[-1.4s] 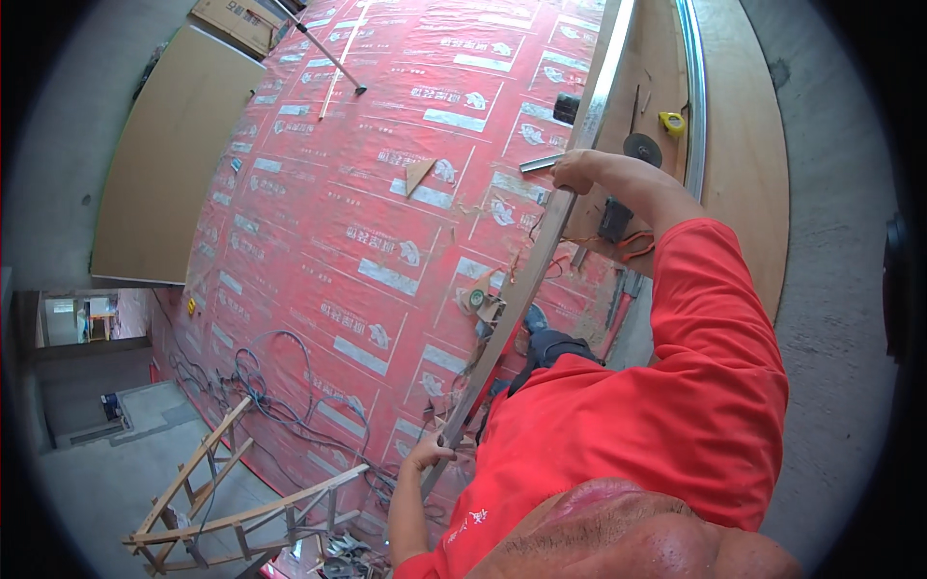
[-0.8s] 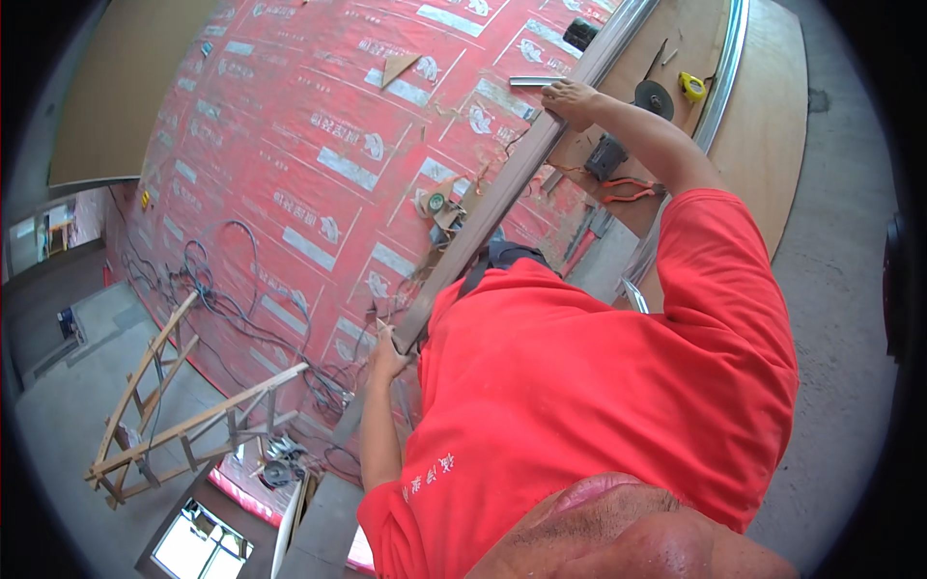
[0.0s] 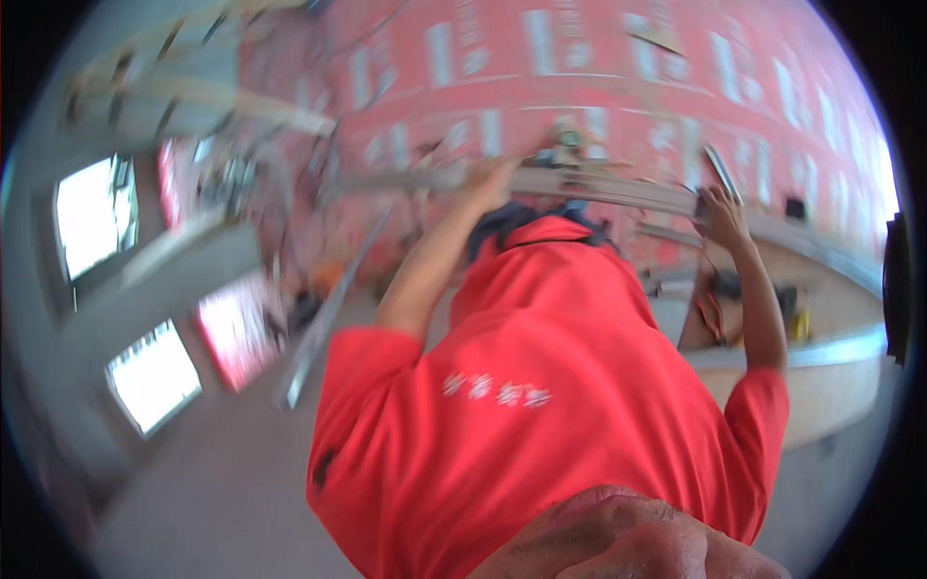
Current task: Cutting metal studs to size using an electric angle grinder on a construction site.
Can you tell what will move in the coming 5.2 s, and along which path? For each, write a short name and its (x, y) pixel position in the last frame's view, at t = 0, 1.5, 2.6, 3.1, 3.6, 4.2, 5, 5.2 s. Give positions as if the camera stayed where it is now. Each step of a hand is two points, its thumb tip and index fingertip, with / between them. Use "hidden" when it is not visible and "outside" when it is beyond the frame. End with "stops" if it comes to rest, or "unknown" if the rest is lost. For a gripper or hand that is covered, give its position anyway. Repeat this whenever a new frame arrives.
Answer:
long metal stud: (623, 191) (485, 174) (740, 205) stops
shorter metal stud: (330, 311) (330, 311) (327, 332) (281, 263) (379, 118) (500, 171) (479, 171) (496, 173)
left hand: (502, 191)/(513, 167) (356, 184)/(353, 185) (323, 363)/(320, 360) (271, 341)/(268, 343) (312, 213)/(297, 191) (425, 190)/(425, 162) (348, 177)/(344, 178) (348, 176)/(345, 178)
right hand: (699, 222)/(705, 195) (603, 198)/(603, 169) (591, 145)/(592, 122) (434, 101)/(416, 70) (433, 55)/(372, 32) (575, 198)/(575, 165) (572, 185)/(570, 163) (575, 193)/(575, 168)

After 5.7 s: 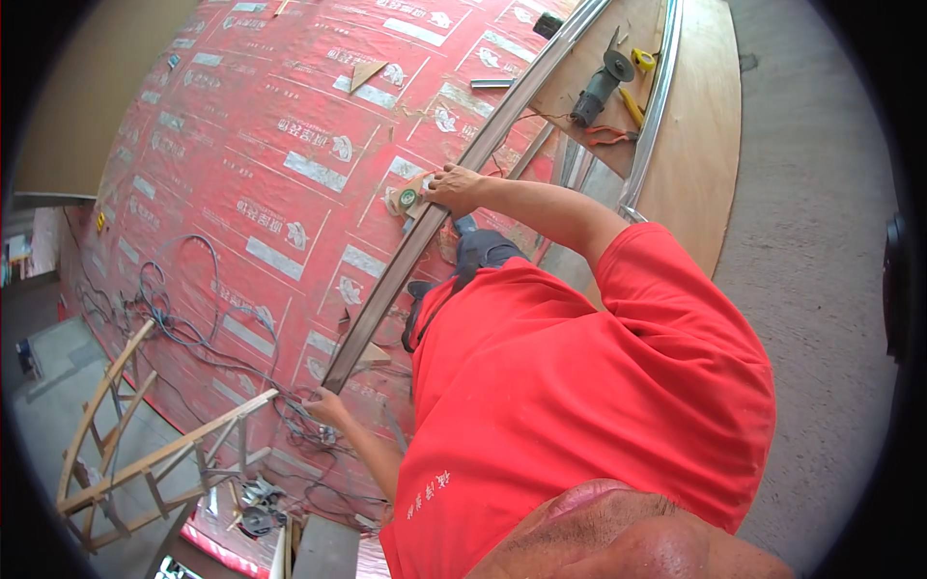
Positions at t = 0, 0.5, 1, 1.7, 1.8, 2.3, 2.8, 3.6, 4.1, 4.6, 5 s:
shorter metal stud: (406, 258) (463, 174) (463, 174) (463, 174) (463, 174) (463, 174) (448, 187) (450, 187) (456, 179) (459, 169) (449, 98)
cordless angle grinder: (600, 90) (593, 99) (607, 96) (618, 90) (617, 85) (612, 79) (631, 50) (610, 65) (609, 68) (617, 69) (611, 48)
left hand: (315, 388)/(299, 399) (421, 196)/(399, 172) (590, 131)/(574, 95) (602, 133)/(590, 103) (602, 137)/(589, 110) (597, 138)/(583, 125) (497, 154)/(473, 129) (479, 179)/(460, 161) (479, 178)/(460, 161) (484, 173)/(458, 155) (446, 131)/(414, 121)
right hand: (452, 212)/(432, 198) (598, 88)/(620, 108) (593, 90)/(594, 97) (608, 85)/(607, 92) (607, 82)/(608, 88) (599, 78)/(602, 83) (623, 51)/(627, 52) (615, 73)/(607, 67) (614, 78)/(605, 71) (621, 78)/(614, 74) (615, 57)/(612, 58)

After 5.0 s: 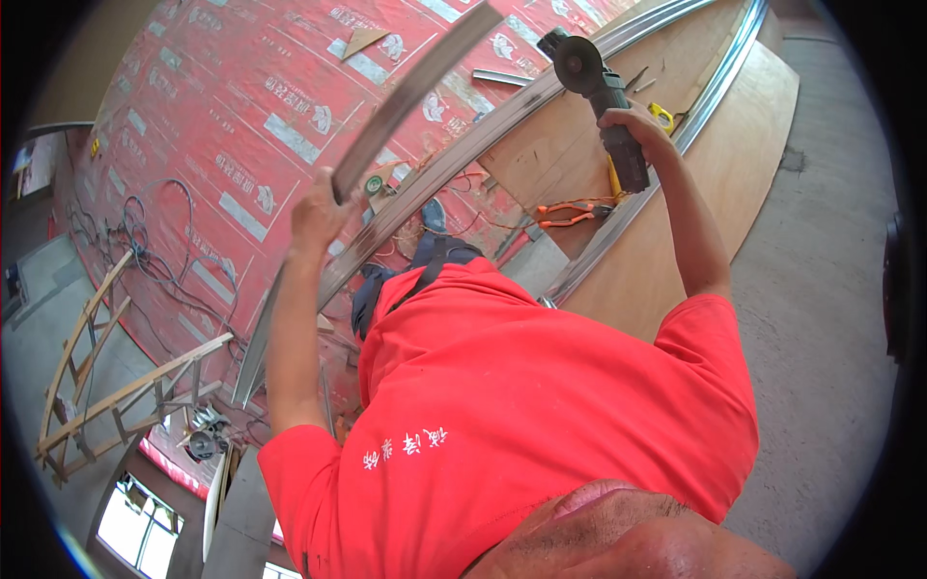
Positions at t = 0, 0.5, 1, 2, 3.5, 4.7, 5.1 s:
long metal stud: (463, 152) (463, 152) (463, 152) (463, 152) (443, 185) (436, 191) (435, 194)
shorter metal stud: (333, 195) (196, 524) (310, 539) (291, 440) stops
cordless angle grinder: (605, 106) (574, 91) (548, 76) (586, 151) (548, 173) stops
left hand: (360, 193)/(331, 175) (114, 485)/(105, 516) (320, 526)/(326, 528) (300, 401)/(297, 398) (379, 242)/(373, 236) stops
right hand: (605, 121)/(604, 116) (574, 89)/(567, 96) (534, 74)/(529, 72) (573, 149)/(573, 143) (542, 186)/(549, 170) (540, 193)/(547, 177) (536, 189)/(543, 176)

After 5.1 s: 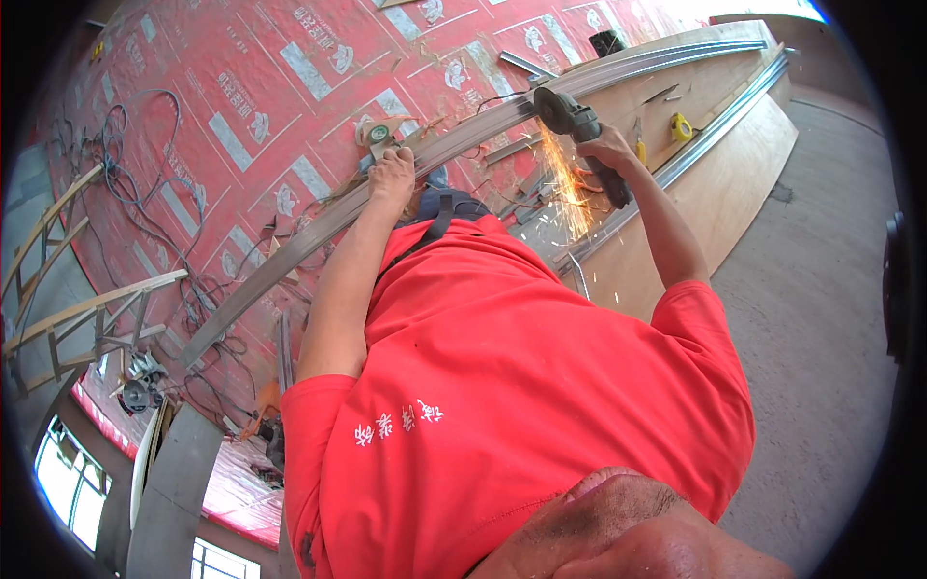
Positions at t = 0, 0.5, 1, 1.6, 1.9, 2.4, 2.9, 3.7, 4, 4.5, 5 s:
cordless angle grinder: (587, 138) (589, 144) (589, 132) (586, 139) (584, 136) (586, 130) (584, 123) (582, 112) (585, 120) (590, 134) (585, 126)
right hand: (579, 150)/(584, 141) (583, 157)/(588, 149) (583, 143)/(587, 137) (579, 151)/(584, 142) (578, 147)/(582, 136) (579, 142)/(583, 135) (577, 133)/(582, 128) (576, 124)/(580, 119) (580, 131)/(585, 126) (585, 147)/(586, 138) (580, 138)/(585, 133)

